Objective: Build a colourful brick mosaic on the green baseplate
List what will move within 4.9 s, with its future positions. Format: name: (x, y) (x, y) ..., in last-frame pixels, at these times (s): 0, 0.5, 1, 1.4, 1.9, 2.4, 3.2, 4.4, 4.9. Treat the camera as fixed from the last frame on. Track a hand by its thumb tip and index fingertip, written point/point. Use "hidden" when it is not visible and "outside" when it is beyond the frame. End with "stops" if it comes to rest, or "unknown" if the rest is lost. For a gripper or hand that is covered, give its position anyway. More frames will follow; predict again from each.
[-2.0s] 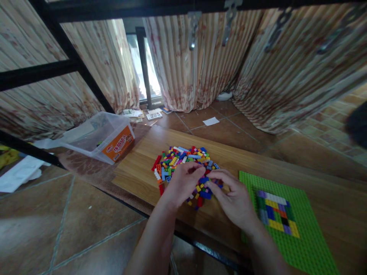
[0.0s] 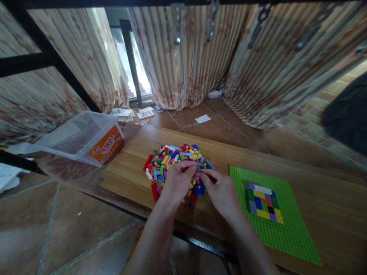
light blue brick: hidden hidden hidden hidden hidden hidden (203, 163) (279, 191) (273, 189)
left hand: (196, 167)/(201, 163) (205, 171)/(205, 169) (189, 174)/(196, 172) (184, 172)/(192, 170) (186, 167)/(191, 169) (186, 167)/(192, 169) (185, 167)/(190, 167) (246, 195)/(242, 177) (247, 196)/(245, 177)
right hand: (201, 173)/(198, 172) (204, 169)/(203, 174) (201, 175)/(199, 173) (214, 170)/(208, 169) (204, 169)/(196, 165) (203, 169)/(196, 161) (205, 169)/(202, 165) (279, 193)/(273, 188) (276, 192)/(266, 186)

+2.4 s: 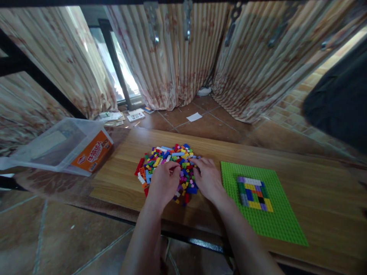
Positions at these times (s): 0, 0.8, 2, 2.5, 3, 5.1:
light blue brick: hidden (194, 163) (267, 182) (261, 180) (261, 180) (264, 183)
left hand: (178, 168)/(184, 169) (177, 168)/(182, 168) (237, 189)/(233, 172) (238, 190)/(236, 172) (237, 191)/(236, 173) (276, 214)/(276, 206)
right hand: (196, 168)/(188, 160) (197, 168)/(194, 164) (268, 184)/(262, 179) (264, 182)/(256, 178) (263, 183)/(254, 180) unknown

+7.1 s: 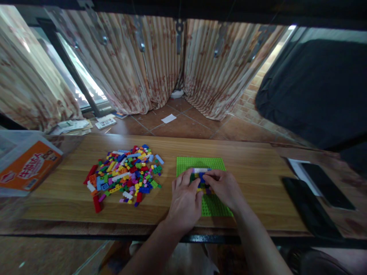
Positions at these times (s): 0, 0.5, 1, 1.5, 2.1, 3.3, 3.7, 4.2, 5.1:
dark green brick: hidden hidden hidden hidden hidden (153, 186) (152, 185) (152, 184) (214, 172)
left hand: (199, 192)/(202, 182) (200, 195)/(202, 182) (198, 195)/(202, 178) (198, 192)/(201, 178) (184, 179)/(186, 169) unknown
right hand: (204, 175)/(201, 178) (205, 174)/(203, 177) (205, 174)/(203, 177) (204, 174)/(204, 178) (226, 161)/(226, 169) (155, 200)/(151, 203) (151, 196)/(147, 193) (154, 189)/(149, 182) (212, 172)/(210, 165)

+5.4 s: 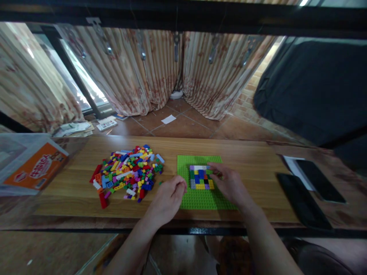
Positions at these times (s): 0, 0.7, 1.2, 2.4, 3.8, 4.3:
left hand: (182, 184)/(186, 194) (185, 184)/(188, 192) (185, 184)/(188, 191) (185, 186)/(189, 185) (137, 167)/(140, 160) (146, 165)/(149, 165)
right hand: (212, 175)/(206, 166) (208, 172)/(204, 170) (207, 172)/(203, 170) (209, 166)/(208, 163) (210, 168)/(206, 165) (213, 164)/(208, 164)

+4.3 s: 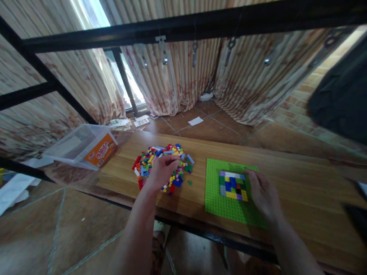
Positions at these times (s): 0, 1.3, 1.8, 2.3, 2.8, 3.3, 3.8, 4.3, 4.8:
lime green brick: hidden (219, 175) (222, 176) (225, 176) (228, 177) stops
left hand: (180, 161)/(182, 162) (224, 173)/(225, 173) (219, 173)/(214, 166) (221, 174)/(217, 168) (220, 174)/(220, 167) (252, 203)/(244, 180) (252, 208)/(246, 181) (190, 178)/(197, 172) (180, 184)/(185, 180)
right hand: (250, 173)/(242, 172) (246, 174)/(242, 172) (233, 174)/(242, 168) (231, 174)/(238, 167) (260, 170)/(254, 168) (256, 174)/(249, 172) (251, 173)/(246, 172) unknown

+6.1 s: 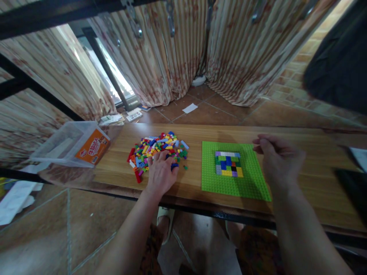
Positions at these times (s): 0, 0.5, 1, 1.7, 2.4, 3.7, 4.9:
small dark blue brick: (174, 165) (185, 157) (217, 158) (241, 157) (238, 159) (239, 160) hidden
left hand: (175, 167)/(175, 164) (185, 161)/(186, 160) (214, 162)/(218, 157) (217, 162)/(218, 152) (218, 164)/(219, 154) (153, 151)/(157, 150) (188, 154)/(190, 159)
right hand: (260, 139)/(257, 138) (251, 140)/(248, 139) (221, 161)/(215, 157) (246, 159)/(243, 157) (242, 158)/(238, 158) (246, 154)/(245, 153) (225, 153)/(223, 150)

